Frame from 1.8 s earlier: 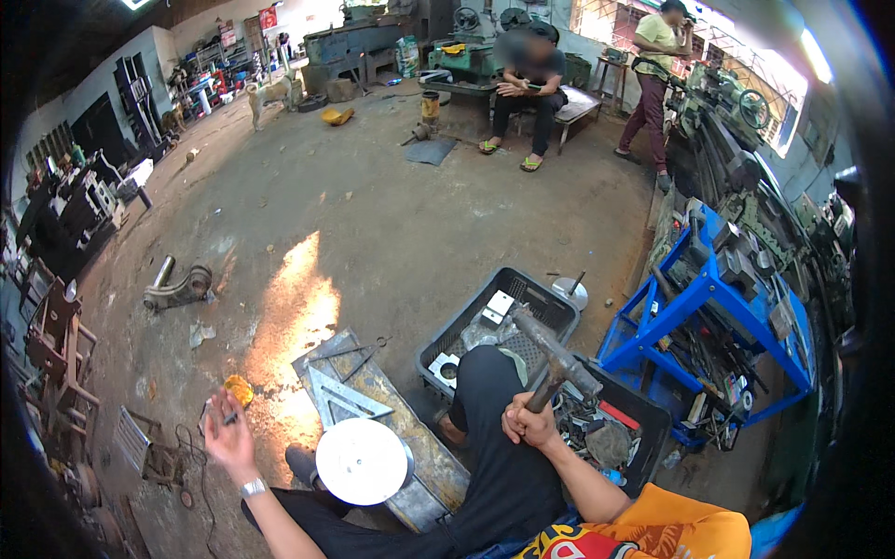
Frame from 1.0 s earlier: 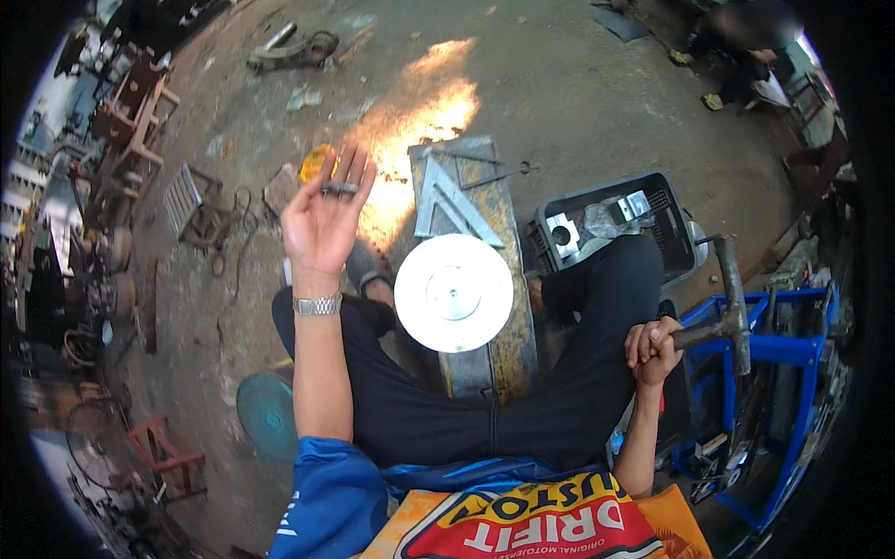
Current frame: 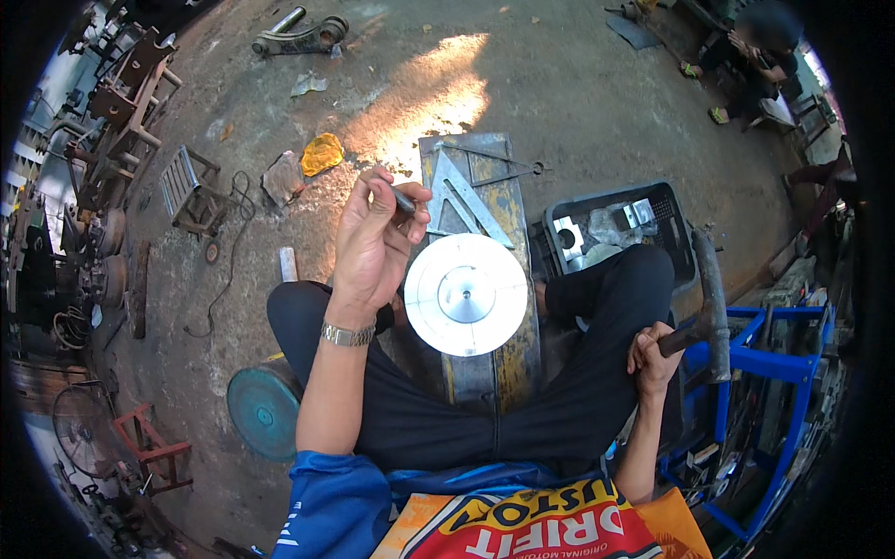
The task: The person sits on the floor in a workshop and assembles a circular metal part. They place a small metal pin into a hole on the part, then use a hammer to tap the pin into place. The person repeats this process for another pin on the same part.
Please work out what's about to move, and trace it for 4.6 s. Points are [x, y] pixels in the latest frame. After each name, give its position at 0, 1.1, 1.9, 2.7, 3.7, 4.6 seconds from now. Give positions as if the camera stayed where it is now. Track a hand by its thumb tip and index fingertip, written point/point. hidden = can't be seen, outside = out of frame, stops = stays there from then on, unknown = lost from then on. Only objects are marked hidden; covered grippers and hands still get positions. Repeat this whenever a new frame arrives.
metal hammer with welded handle: [705, 326] [714, 340] [715, 325] [720, 316] [721, 310] [681, 266]
small steel pin (center punch): [403, 201] [437, 258] [451, 278] [456, 279] [447, 264] [452, 228]
left hand: [371, 184]/[397, 171] [443, 261]/[437, 239] [444, 288]/[447, 272] [463, 296]/[455, 275] [448, 273]/[445, 250] [445, 236]/[450, 224]
right hand: [641, 332]/[651, 354] [644, 333]/[648, 356] [666, 330]/[665, 346] [681, 329]/[679, 345] [682, 326]/[682, 344] [654, 323]/[641, 300]

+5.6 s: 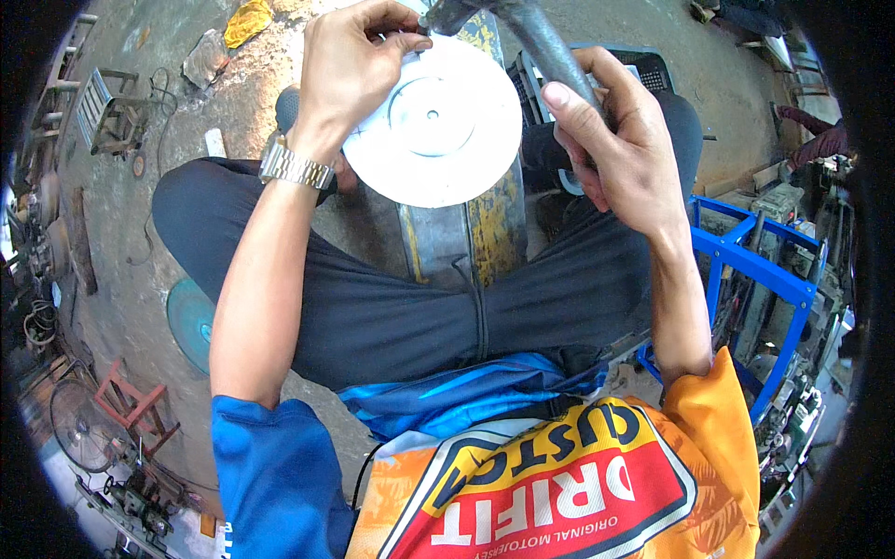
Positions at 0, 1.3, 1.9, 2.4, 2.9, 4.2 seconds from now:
metal hammer with welded handle: [529, 25] outside [643, 41] [707, 149] [698, 149] [689, 145]
small steel pin (center punch): [421, 32] [424, 33] [372, 17] [381, 165] [450, 221] [453, 223]
left hand: [412, 38]/[410, 24] [414, 49]/[415, 32] [381, 19]/[379, 3] [389, 176]/[366, 150] [444, 229]/[446, 222] [437, 231]/[446, 218]
right hand: [545, 93]/[552, 89] [539, 75]/[558, 57] [641, 125]/[617, 117] [700, 194]/[675, 184] [687, 195]/[667, 184] [679, 191]/[662, 182]

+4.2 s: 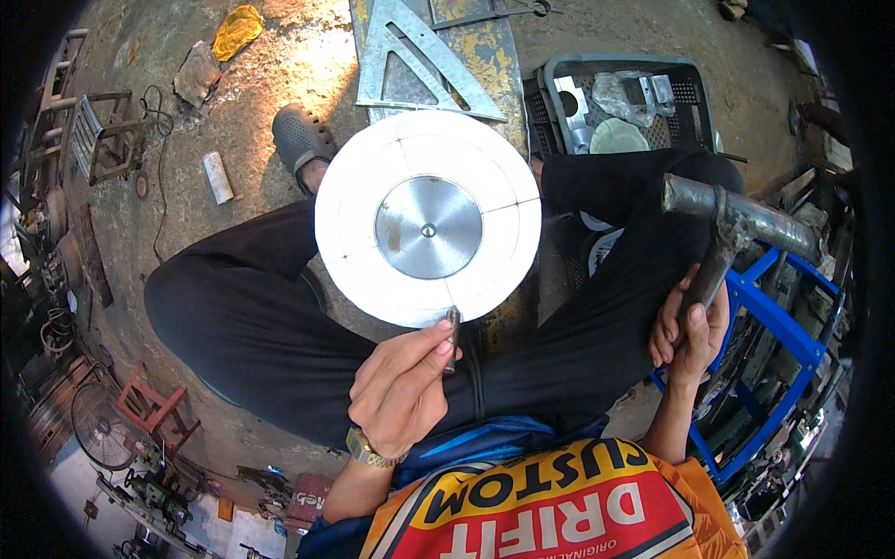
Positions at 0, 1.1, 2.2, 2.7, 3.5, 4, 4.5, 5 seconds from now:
metal hammer with welded handle: [727, 243] [718, 247] [529, 367] [522, 358] [535, 365] [537, 349] [603, 314] [588, 344]
small steel pin (center punch): [452, 340] [457, 332] [418, 293] [432, 293] [436, 292] [446, 297] [402, 308] hidden
left hand: [436, 344]/[444, 340] [433, 328]/[454, 310] [423, 288]/[443, 272] [423, 292]/[444, 280] [427, 289]/[446, 276] [425, 292]/[448, 283] [403, 309]/[391, 283] unknown
right hand: [702, 305]/[687, 276] [688, 304]/[679, 276] [545, 439]/[567, 400] [542, 434]/[563, 384] [545, 440]/[569, 393] [551, 426]/[569, 381] [598, 406]/[596, 371] [588, 417]/[590, 368]

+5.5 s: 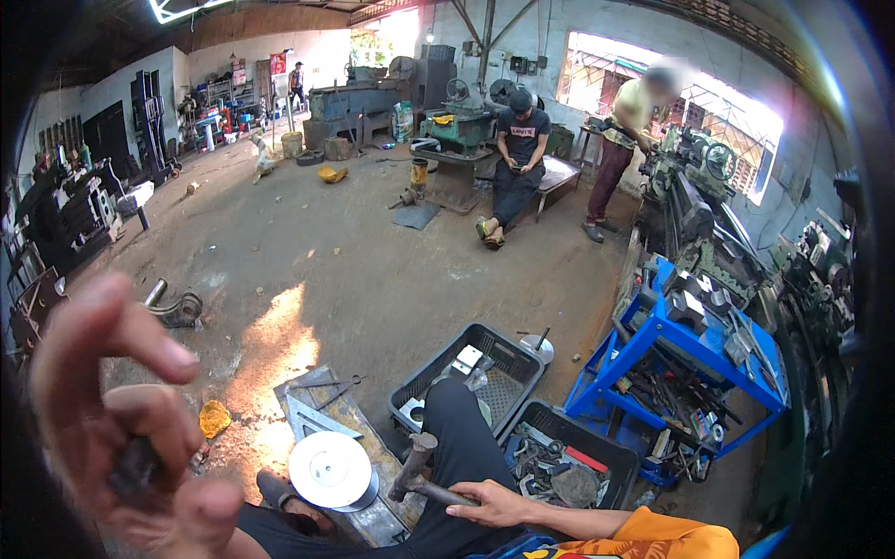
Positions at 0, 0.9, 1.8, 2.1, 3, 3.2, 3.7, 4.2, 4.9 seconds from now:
metal hammer with welded handle: [418, 482] [406, 508] [435, 527] [434, 531] [442, 531] stops
small steel pin (center punch): [136, 468] [141, 499] [393, 518] [396, 520] hidden hidden [394, 514] [394, 509] hidden
left hand: [237, 473]/[90, 264] [186, 486]/[161, 394] [418, 512]/[417, 497] [421, 516]/[423, 499] [423, 522]/[425, 515] [418, 521]/[420, 516] [415, 518]/[417, 512] [418, 504]/[421, 496] [647, 455]/[761, 402]
right hand: [446, 510]/[445, 502] [438, 534]/[434, 519] [470, 548]/[467, 536] [473, 555]/[472, 541] [474, 555]/[475, 544] [473, 555]/[473, 546] [471, 555]/[468, 541] stops

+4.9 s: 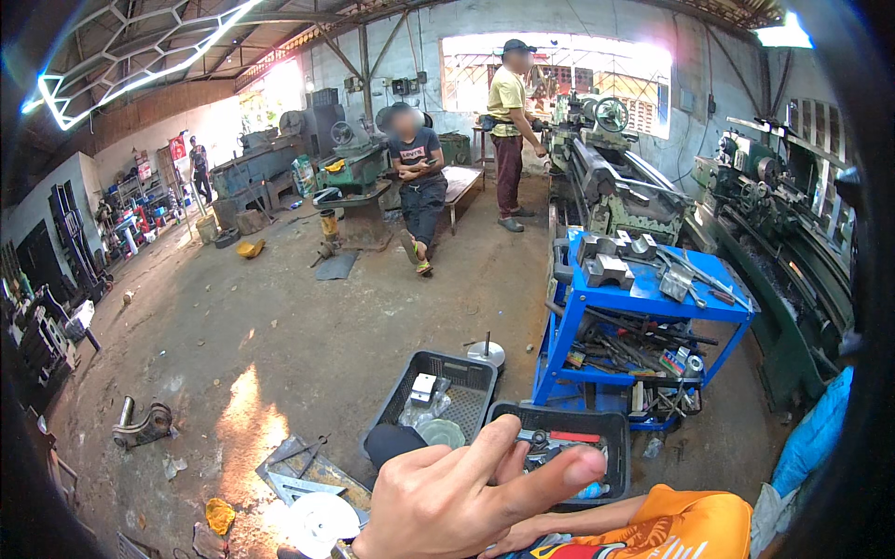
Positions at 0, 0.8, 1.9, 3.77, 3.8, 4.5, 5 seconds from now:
metal hammer with welded handle: [446, 554] [450, 555] [438, 557] [438, 557] [438, 558] [430, 542] [446, 460]
left hand: [530, 454]/[595, 401] [451, 458]/[453, 379] [259, 544]/[254, 535] [268, 548]/[264, 537] [268, 549]/[264, 537] [267, 548]/[263, 538] [260, 552]/[252, 539]
right hand: outside/[476, 549] outside/[478, 555] outside/[479, 554] outside/[477, 556] outside/[474, 556] [464, 550]/[465, 539] [433, 509]/[454, 502]

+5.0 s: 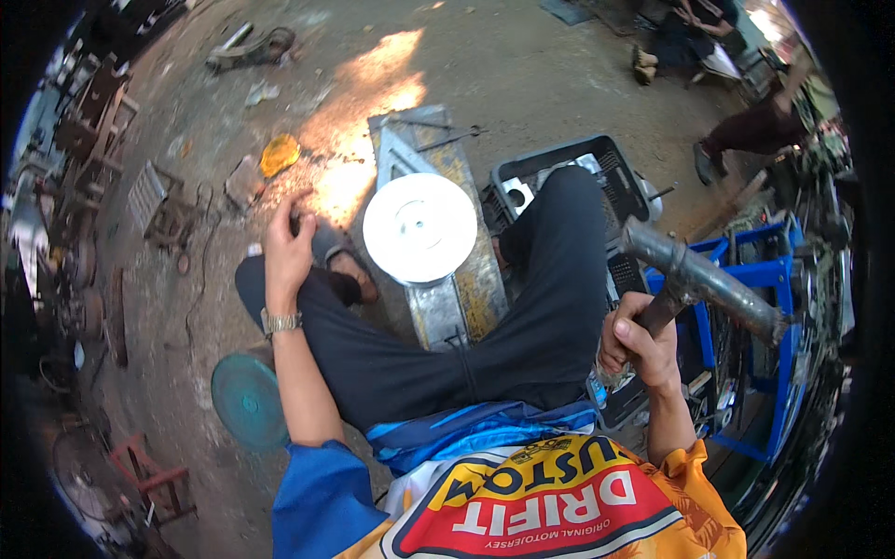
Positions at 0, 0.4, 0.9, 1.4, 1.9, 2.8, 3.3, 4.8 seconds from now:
metal hammer with welded handle: [678, 291] [618, 276] [581, 295] [567, 291] [562, 288] [563, 288] [562, 288] [564, 259]
small steel pin (center punch): [295, 224] [386, 237] [410, 282] [425, 280] [438, 225] [446, 214] [445, 215] [462, 200]
left hand: [309, 220]/[312, 198] [395, 241]/[389, 221] [419, 287]/[405, 274] [428, 290]/[419, 283] [435, 235]/[431, 208] [444, 221]/[436, 202] [441, 220]/[436, 204] [460, 210]/[468, 196]
right hand: [612, 329]/[626, 336] [565, 317]/[582, 329] [545, 329]/[565, 336] [539, 326]/[557, 334] [536, 322]/[555, 328] [537, 317]/[554, 328] [536, 316]/[554, 328] [542, 302]/[561, 313]

